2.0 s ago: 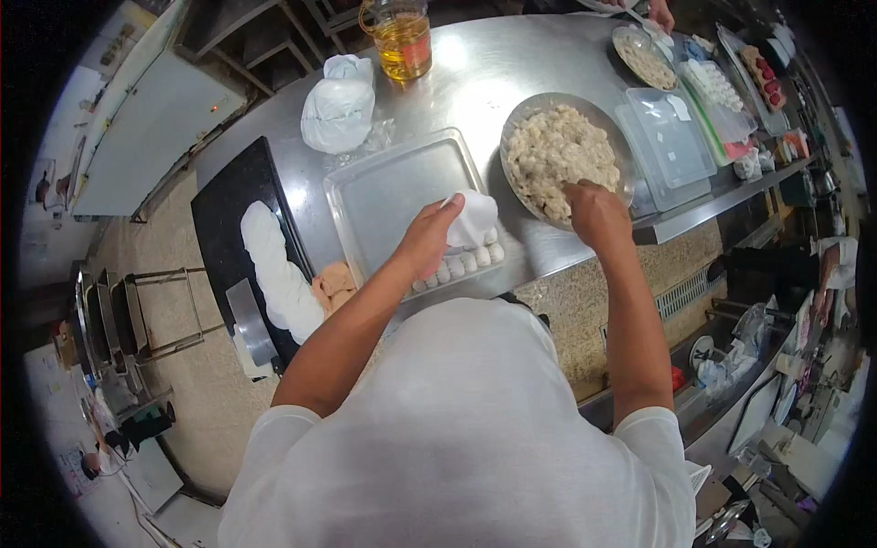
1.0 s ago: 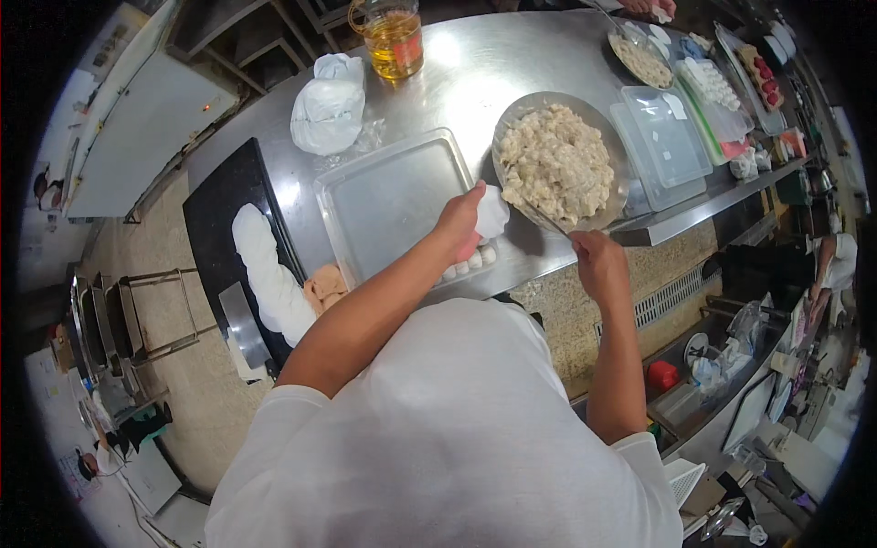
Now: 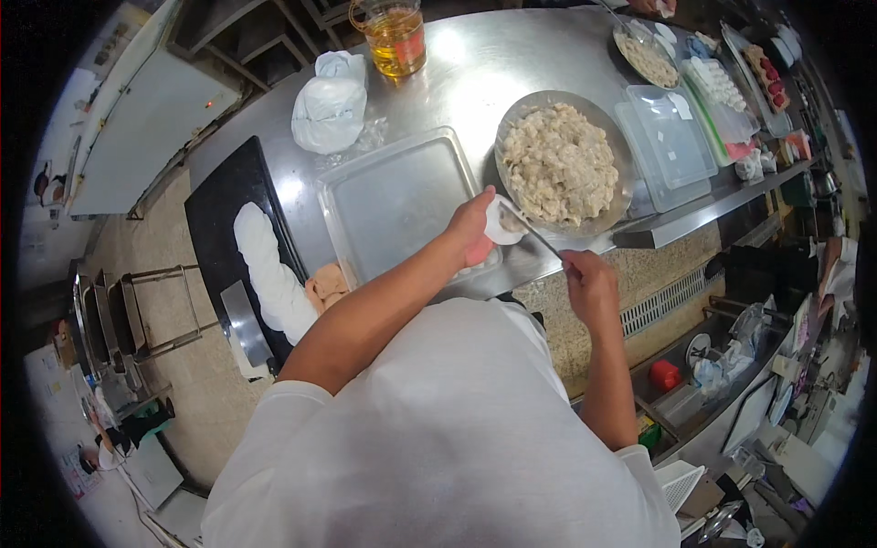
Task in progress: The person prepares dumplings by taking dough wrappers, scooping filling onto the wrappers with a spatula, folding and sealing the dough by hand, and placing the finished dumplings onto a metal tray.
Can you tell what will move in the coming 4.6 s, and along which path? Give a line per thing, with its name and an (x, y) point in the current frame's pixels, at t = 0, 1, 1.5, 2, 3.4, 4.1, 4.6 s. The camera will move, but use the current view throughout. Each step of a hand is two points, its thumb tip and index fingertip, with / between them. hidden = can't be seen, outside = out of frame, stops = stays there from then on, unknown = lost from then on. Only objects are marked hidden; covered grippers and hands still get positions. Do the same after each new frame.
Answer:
metal filling spatula: (534, 234) (513, 247) (568, 238) (568, 238) (510, 242) (559, 225) (583, 272)
white dumpling wrapper: (504, 221) (469, 230) (486, 224) (505, 225) (482, 224) (472, 222) (438, 255)
left hand: (489, 185)/(513, 197) (445, 193)/(485, 208) (467, 190)/(494, 201) (496, 189)/(518, 200) (459, 189)/(498, 206) (419, 183)/(480, 191) (466, 310)/(446, 224)
right hand: (570, 264)/(565, 253) (563, 272)/(558, 261) (600, 263)/(596, 255) (597, 267)/(592, 258) (558, 270)/(552, 259) (560, 245)/(560, 233) (476, 263)/(496, 231)

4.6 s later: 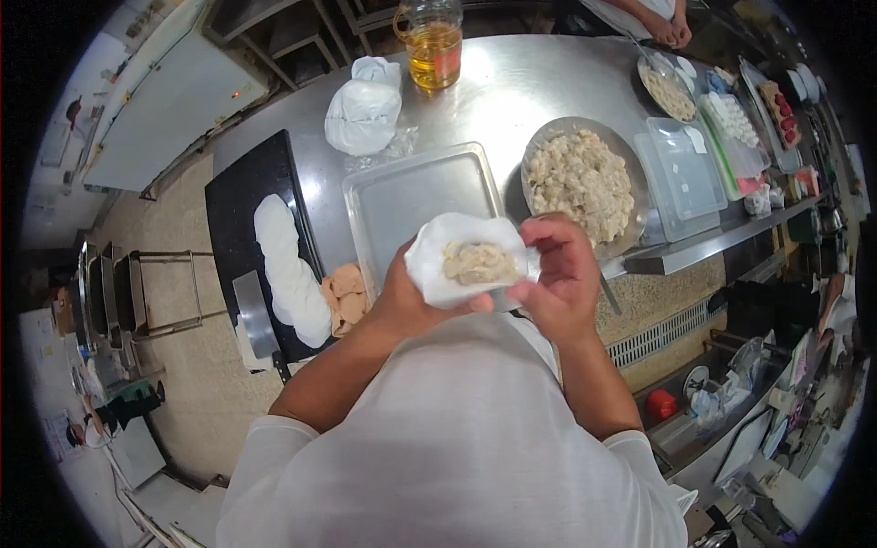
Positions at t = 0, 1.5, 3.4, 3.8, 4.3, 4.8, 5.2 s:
white dumpling wrapper: (469, 260) (473, 292) (503, 293) (490, 275) (468, 283) (497, 257) (478, 263)
left hand: (490, 316)/(477, 232) (498, 319)/(498, 286) (486, 302)/(495, 268) (469, 270)/(479, 225) (452, 284)/(467, 248) (424, 252)/(428, 230) (413, 256)/(415, 239)
right hand: (505, 271)/(526, 242) (507, 295)/(515, 282) (502, 297)/(508, 282) (485, 304)/(496, 267) (471, 303)/(469, 269) (508, 272)/(504, 249) (491, 266)/(478, 258)

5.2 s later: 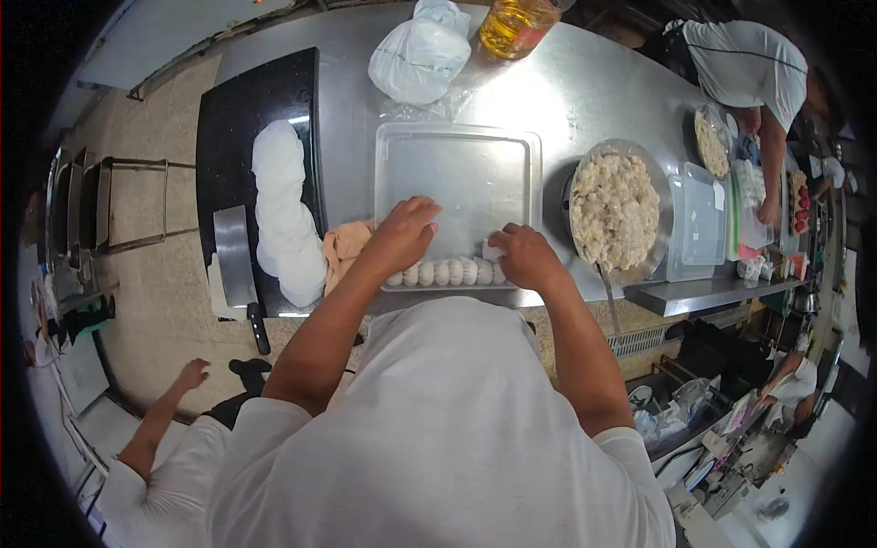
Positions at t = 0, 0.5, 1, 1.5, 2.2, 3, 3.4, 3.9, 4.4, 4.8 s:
metal filling spatula: (610, 300) (610, 300) (610, 300) (610, 300) (607, 280) (600, 234) (607, 222) (588, 251) (584, 268) (556, 279)
white dumpling wrapper: hidden hidden (287, 144) (285, 140) (276, 124) (482, 227) (519, 215) (536, 218) (540, 233) (526, 237)
left hand: (431, 228)/(436, 209) (360, 177)/(360, 164) (281, 164)/(280, 154) (282, 164)/(282, 159) (262, 132)/(263, 127) (447, 186)/(495, 201) (530, 216)/(533, 212) (534, 192)/(544, 197) (535, 205)/(551, 216) (518, 204)/(538, 217)
right hand: (507, 258)/(494, 246) (505, 265)/(506, 240) (506, 278)/(509, 266) (505, 292)/(510, 283) (603, 293)/(614, 285) (621, 260)/(614, 247) (628, 264)/(624, 250) (605, 287)/(603, 273) (602, 316)/(603, 300) (580, 324)/(578, 306)

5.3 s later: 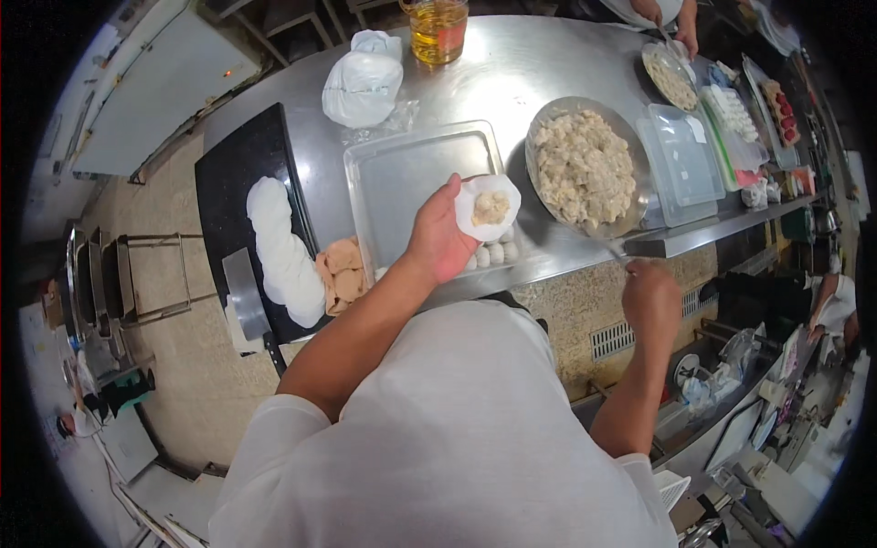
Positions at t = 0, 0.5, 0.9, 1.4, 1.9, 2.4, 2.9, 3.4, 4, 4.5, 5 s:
metal filling spatula: (607, 245) (592, 246) (578, 247) stops
white dumpling wrapper: (488, 207) (463, 204) (445, 266) (458, 288) (451, 277) (459, 277) (472, 271) (488, 271) (489, 267) (489, 240) (476, 251)
left hand: (452, 174)/(492, 179) (395, 193)/(463, 175) (478, 310)/(449, 224) (487, 328)/(480, 278) (485, 310)/(478, 265) (473, 308)/(479, 262) (481, 298)/(491, 258) (488, 295)/(490, 259) (488, 289)/(489, 252) (477, 270)/(482, 201) (452, 249)/(467, 204)
right hand: (625, 272)/(622, 259) (494, 236)/(510, 221) (481, 284)/(506, 248) (505, 289)/(517, 270) (496, 294)/(506, 277) (497, 288)/(503, 276) (498, 285)/(507, 266) (503, 274)/(510, 255) (504, 280)/(510, 265) (493, 271)/(504, 246) (475, 280)/(474, 235)

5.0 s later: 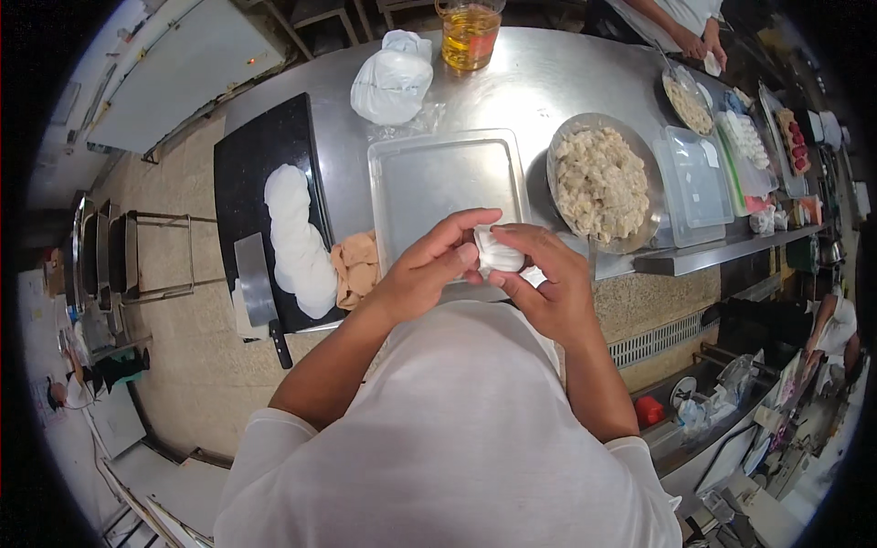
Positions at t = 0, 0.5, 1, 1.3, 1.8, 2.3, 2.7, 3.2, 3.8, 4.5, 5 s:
white dumpling wrapper: (497, 252) (474, 274) (470, 239) (473, 245) (476, 244) (478, 244) (478, 241) (483, 245) (478, 239) stops
left hand: (473, 249)/(490, 207) (458, 276)/(480, 241) (431, 227)/(430, 207) (435, 238)/(434, 213) (463, 249)/(473, 227) (470, 251)/(480, 232) (478, 246)/(481, 229) (481, 252)/(488, 234) (300, 198)/(293, 190) (276, 185)/(276, 187) (262, 179)/(263, 179)
right hand: (493, 282)/(497, 236) (476, 298)/(474, 271) (481, 244)/(476, 223) (489, 251)/(477, 242) (526, 277)/(525, 243) (530, 290)/(532, 265) (499, 245)/(494, 229) (503, 250)/(498, 233) (493, 251)/(502, 251) (490, 280)/(498, 273) (573, 269)/(579, 257)

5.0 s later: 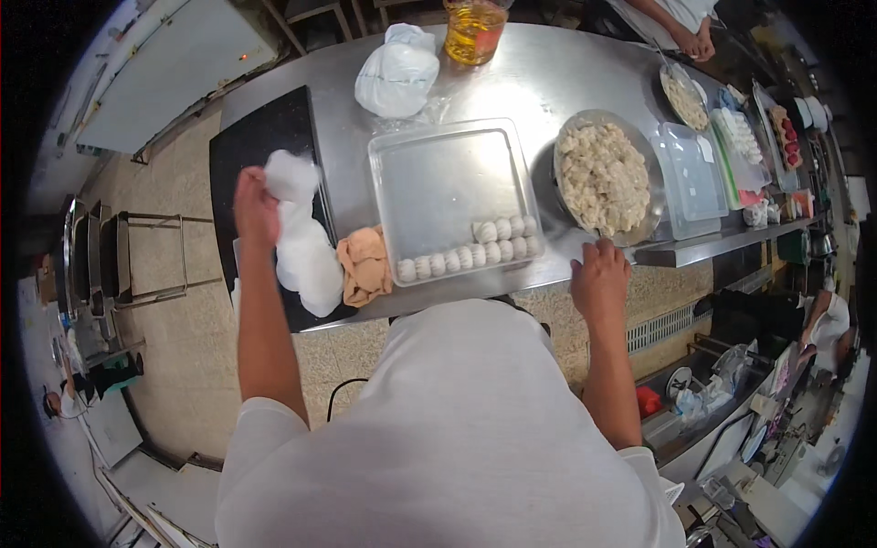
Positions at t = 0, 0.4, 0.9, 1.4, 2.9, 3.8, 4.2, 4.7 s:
metal filling spatula: (600, 237) (626, 248) (600, 215) (595, 222) (569, 239) (610, 239) (612, 246) (623, 254)
white dumpling wrapper: (290, 177) (496, 203) (499, 186) (564, 233) (536, 213) (524, 222) (533, 224) (538, 233)
left hand: (265, 171)/(266, 171) (454, 184)/(460, 158) (498, 195)/(502, 182) (539, 215)/(553, 201) (519, 175)/(547, 200) (509, 186)/(533, 204) (525, 191)/(542, 208) (533, 200)/(547, 216)
right hand: (580, 264)/(587, 251) (657, 267)/(654, 264) (628, 236)/(620, 230) (614, 249)/(607, 234) (606, 274)/(602, 260) (634, 268)/(628, 260) (637, 274)/(632, 268) (647, 283)/(641, 274)

